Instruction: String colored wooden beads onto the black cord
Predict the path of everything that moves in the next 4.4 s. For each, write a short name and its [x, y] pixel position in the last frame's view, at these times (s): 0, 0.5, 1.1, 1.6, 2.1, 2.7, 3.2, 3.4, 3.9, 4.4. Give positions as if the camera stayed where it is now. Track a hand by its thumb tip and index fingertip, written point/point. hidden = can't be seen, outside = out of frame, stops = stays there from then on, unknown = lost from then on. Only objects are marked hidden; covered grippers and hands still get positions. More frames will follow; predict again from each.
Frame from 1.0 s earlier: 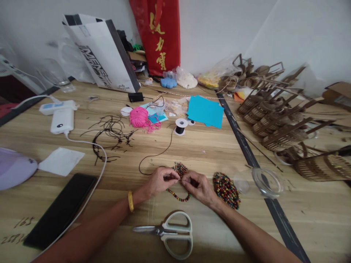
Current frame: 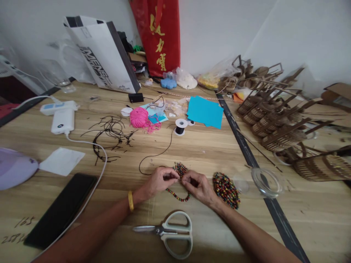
left hand: [176, 181]/[179, 180] [176, 181]/[179, 180] [177, 180]/[180, 181] [178, 183]/[179, 181] [178, 182]/[178, 183] [179, 180]/[178, 182] [176, 175]/[176, 177] [174, 171]/[175, 174] [174, 173]/[176, 175] [175, 176]/[177, 176]

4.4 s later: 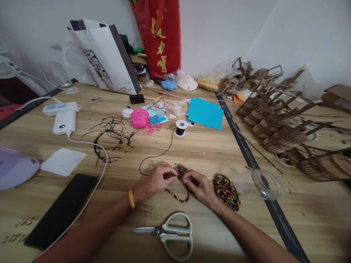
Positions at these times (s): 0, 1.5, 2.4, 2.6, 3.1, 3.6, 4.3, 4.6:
left hand: [175, 177]/[177, 177] [177, 181]/[179, 181] stops

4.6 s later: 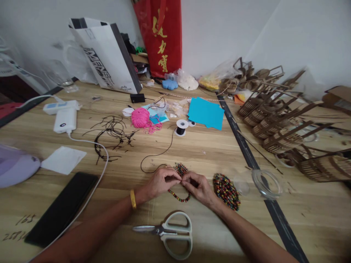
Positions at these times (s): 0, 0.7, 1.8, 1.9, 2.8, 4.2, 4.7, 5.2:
left hand: [179, 181]/[181, 182] [180, 183]/[179, 184] [181, 182]/[179, 183] [182, 181]/[179, 183] [171, 167]/[173, 169] [175, 172]/[177, 174] [176, 179]/[179, 179] [177, 180]/[179, 180]

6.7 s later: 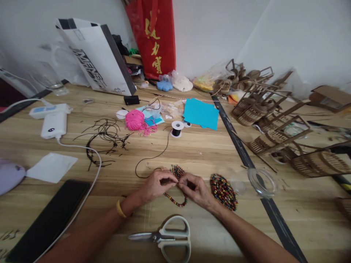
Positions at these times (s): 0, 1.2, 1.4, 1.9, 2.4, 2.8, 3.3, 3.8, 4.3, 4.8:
left hand: [175, 184]/[178, 184] [180, 187]/[177, 188] [181, 188]/[177, 188] [178, 184]/[176, 186] [170, 175]/[173, 175] [171, 176]/[173, 178] [174, 181]/[175, 180] [175, 184]/[176, 183] stops
right hand: [179, 185]/[180, 189] [177, 189]/[177, 189] [177, 192]/[177, 188] [178, 187]/[179, 189] stops

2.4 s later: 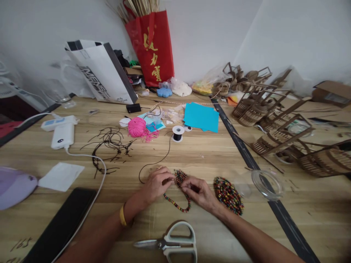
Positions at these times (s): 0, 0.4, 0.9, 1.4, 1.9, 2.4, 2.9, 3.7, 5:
left hand: [173, 179]/[176, 180] [174, 181]/[176, 183] [177, 186]/[178, 185] [178, 189]/[179, 187] [178, 189]/[180, 187] [178, 190]/[181, 188] [180, 192]/[181, 189] [183, 191]/[180, 193] [162, 187]/[162, 192]

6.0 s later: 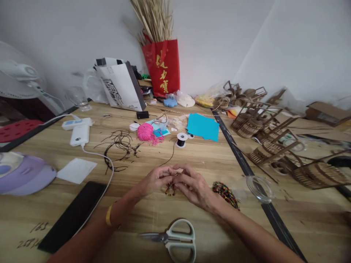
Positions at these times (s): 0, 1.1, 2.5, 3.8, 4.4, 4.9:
strand of colored wooden beads: [171, 191] [163, 192] [163, 186] [166, 188] stops
left hand: [178, 179]/[176, 178] [167, 182]/[168, 185] [166, 181]/[165, 182] [170, 188]/[166, 189] stops
right hand: [177, 184]/[172, 186] [169, 179]/[170, 183] [165, 185]/[165, 186] [166, 182]/[168, 185] stops

